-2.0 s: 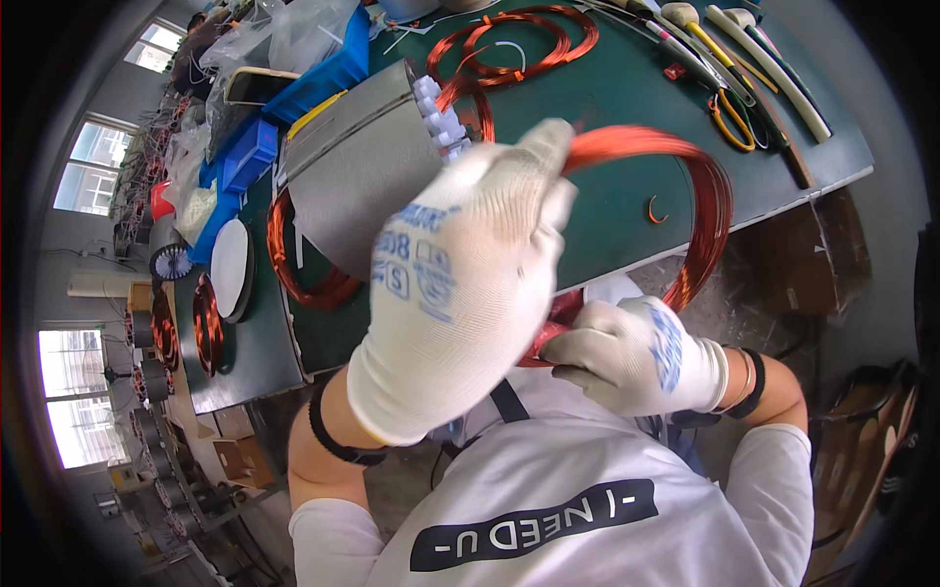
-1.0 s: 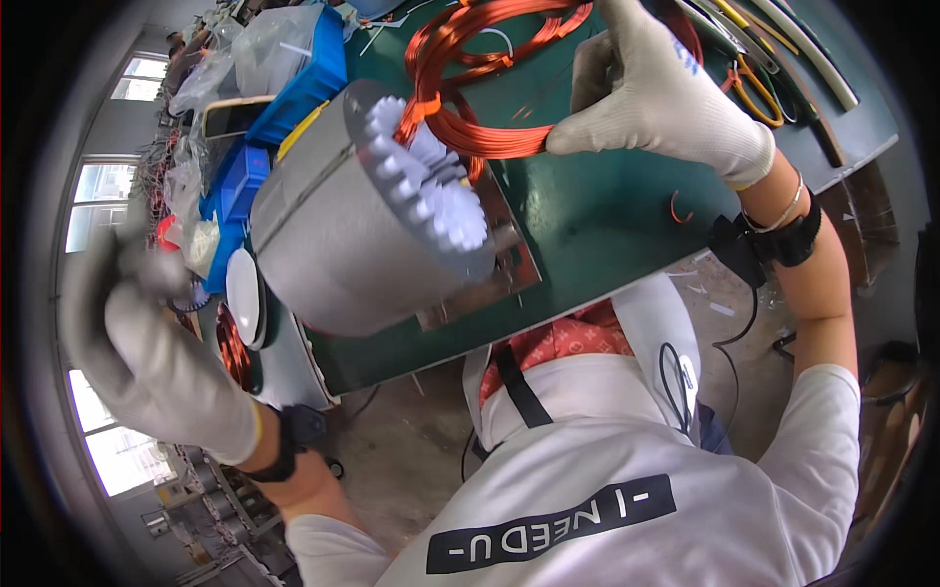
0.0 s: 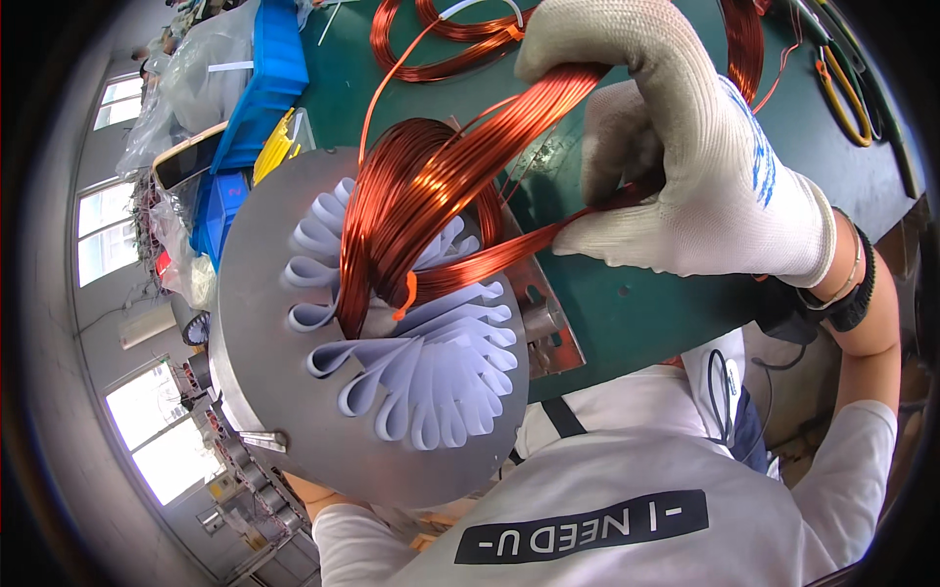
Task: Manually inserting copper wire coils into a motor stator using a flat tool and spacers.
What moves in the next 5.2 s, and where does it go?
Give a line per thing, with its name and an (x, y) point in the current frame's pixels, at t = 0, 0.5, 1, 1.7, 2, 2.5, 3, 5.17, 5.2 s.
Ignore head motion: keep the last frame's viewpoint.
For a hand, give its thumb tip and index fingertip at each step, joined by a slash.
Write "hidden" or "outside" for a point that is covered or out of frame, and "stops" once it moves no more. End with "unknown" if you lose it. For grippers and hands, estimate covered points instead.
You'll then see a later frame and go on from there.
copper wire coil: (514, 161) (512, 186) (569, 121) (552, 96) (581, 118) (447, 258) hidden (345, 345) (352, 339)
right hand: (582, 235)/(516, 83) (574, 198)/(500, 67) (583, 256)/(481, 177) (535, 283)/(378, 248) (536, 262)/(419, 233) (512, 227)/(407, 188) (552, 324)/(473, 373) (616, 299)/(578, 282) (639, 302)/(600, 288)

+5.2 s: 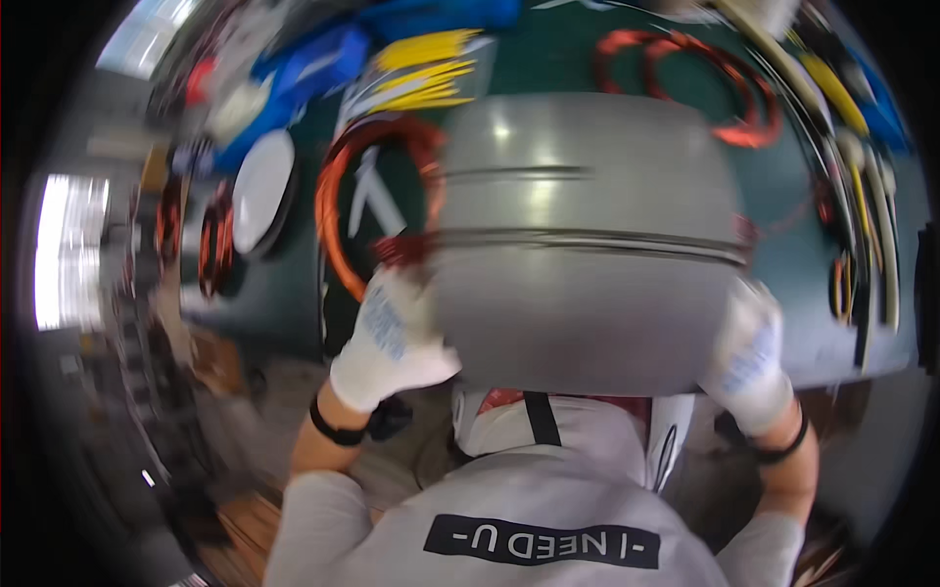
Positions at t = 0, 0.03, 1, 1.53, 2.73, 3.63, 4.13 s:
copper wire coil: (411, 249) (424, 247) (408, 236) (681, 214) (618, 225) (655, 210) (471, 221)
left hand: (456, 330)/(464, 279) (464, 324)/(477, 269) (400, 325)/(375, 299) (402, 240)/(395, 220) (381, 272)/(374, 207) (365, 182)/(377, 170) (474, 182)/(446, 175)
right hand: (685, 321)/(677, 295) (700, 328)/(693, 304) (863, 287)/(878, 191) (679, 219)/(687, 177) (660, 271)/(657, 256) (713, 221)/(735, 197) (710, 203)/(723, 176)

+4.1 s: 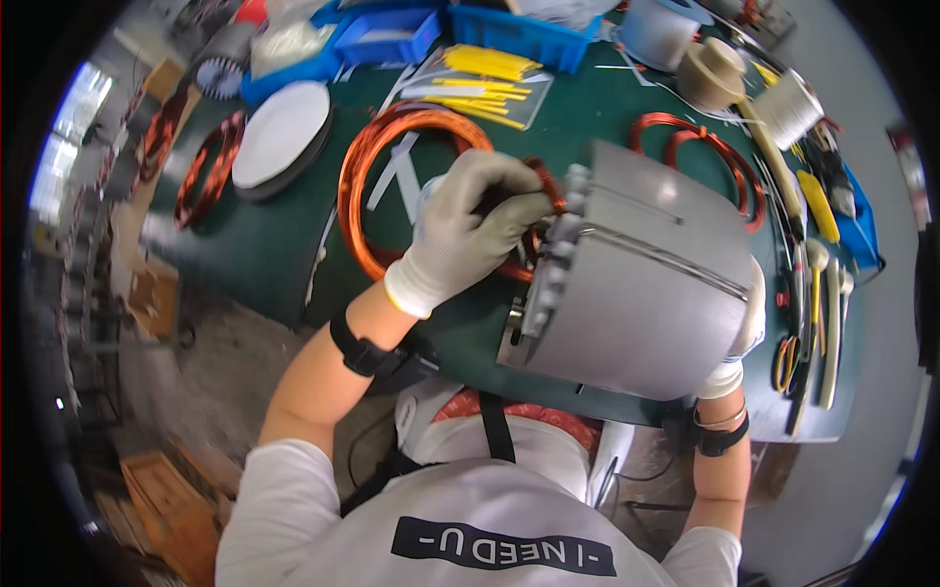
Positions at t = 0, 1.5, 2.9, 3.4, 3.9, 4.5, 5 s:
copper wire coil: (532, 235) (508, 221) (666, 260) (673, 265) (693, 269) stops
left hand: (541, 204)/(524, 189) (500, 180)/(506, 153) (502, 106)/(538, 140) (514, 89)/(558, 123) (577, 152)/(570, 141) (447, 278)/(461, 211) (414, 265)/(394, 206)
right hand: (702, 276)/(719, 258) (738, 272)/(730, 251) (686, 169)/(644, 205) (701, 165)/(646, 187) (713, 191)/(666, 202) (803, 321)/(813, 309) (814, 347)/(818, 335)

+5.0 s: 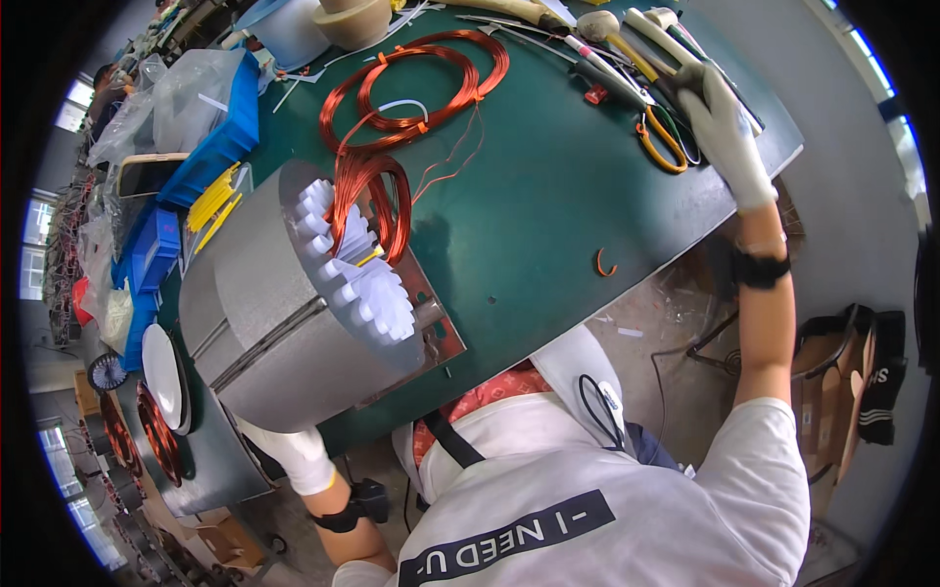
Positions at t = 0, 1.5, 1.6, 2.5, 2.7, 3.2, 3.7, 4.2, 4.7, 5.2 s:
grey steel motor stator: (298, 296) (298, 302) (290, 328) (304, 313) (298, 320) (290, 347) (291, 359) (293, 359) (297, 334) (288, 343)
flat metal blade tool: (679, 106) (473, 269) (455, 276) (555, 174) stops
black-handled metal pressing tool: hidden hidden hidden (545, 40) (545, 40) (575, 47) (476, 219) (450, 207) (459, 212) (467, 217)
left hand: (272, 394)/(230, 370) (333, 302)/(287, 282) (263, 356)/(258, 301) (316, 417)/(251, 403) (384, 406)/(332, 379) (346, 377)/(290, 365) (291, 336)/(249, 312) (332, 328)/(285, 312) (350, 316)/(299, 298) (342, 311)/(296, 293)
right hand: (678, 97)/(671, 83) (536, 218)/(508, 199) (505, 227)/(475, 211) (589, 95)/(592, 87) (579, 58)/(571, 35) (584, 17)/(584, 4) (555, 193)/(514, 190) (540, 191)/(477, 193) (480, 247)/(374, 265) (493, 241)/(385, 264)

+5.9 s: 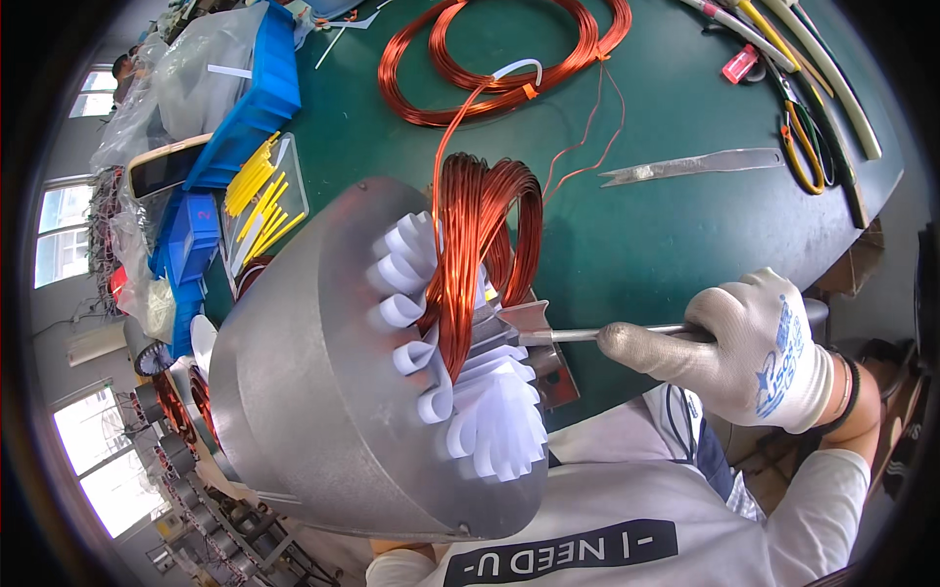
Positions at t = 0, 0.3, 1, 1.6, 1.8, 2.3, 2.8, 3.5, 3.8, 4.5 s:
grey steel motor stator: (374, 364) (392, 334) (429, 327) (420, 348) (436, 340) (389, 396) stops
black-handled metal pressing tool: (646, 332) (680, 251) (625, 246) (595, 243) (608, 245) (778, 160) (728, 127) (705, 79) (705, 91) hidden
left hand: (427, 288)/(372, 270) (410, 362)/(368, 328) (556, 523)/(454, 420) (526, 532)/(392, 464) (563, 534)/(459, 477) (164, 300)/(137, 266) (269, 201)/(268, 186) (234, 234)/(231, 223) (256, 208)/(255, 201) (195, 320)/(208, 293)
right hand: (658, 364)/(605, 332) (685, 270)/(559, 295) (845, 170)/(821, 90) (820, 202)/(804, 98) (763, 222)/(768, 150) (810, 158)/(797, 151) (804, 178)/(798, 150) (777, 122)/(767, 102) (805, 145)/(794, 110) (366, 499)/(215, 437)

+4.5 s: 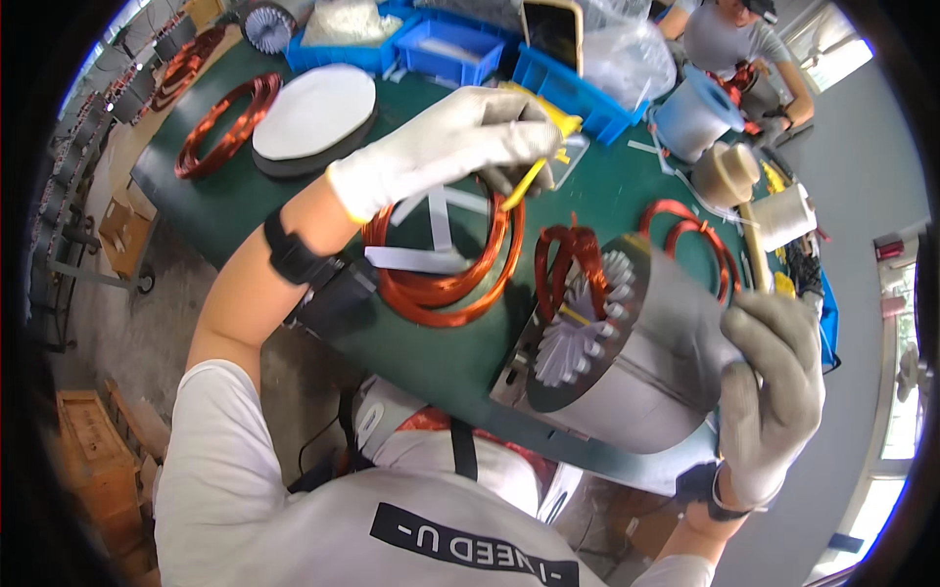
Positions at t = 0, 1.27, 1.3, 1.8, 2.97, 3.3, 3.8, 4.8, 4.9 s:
yellow spacer strip: (524, 182) (541, 303) (534, 303) hidden (594, 341) (602, 347) hidden hidden hidden
large bundle of copper coils: (444, 249) (444, 249) (444, 249) (444, 249) (444, 249) (444, 249) (444, 249) (387, 206) (366, 199)
left hand: (548, 148)/(548, 148) (487, 280)/(463, 310) (489, 278)/(462, 312) (474, 326)/(473, 291) (439, 354)/(438, 336) (468, 351)/(469, 329) (496, 385)/(512, 363) (341, 215)/(344, 237) (286, 118)/(329, 177)
right hand: (722, 374)/(739, 325) (672, 331)/(661, 269) (659, 323)/(648, 265) (643, 304)/(633, 277) (631, 419)/(645, 386) (585, 413)/(619, 369) (577, 413)/(617, 373) (732, 413)/(746, 403) (732, 412)/(745, 402)

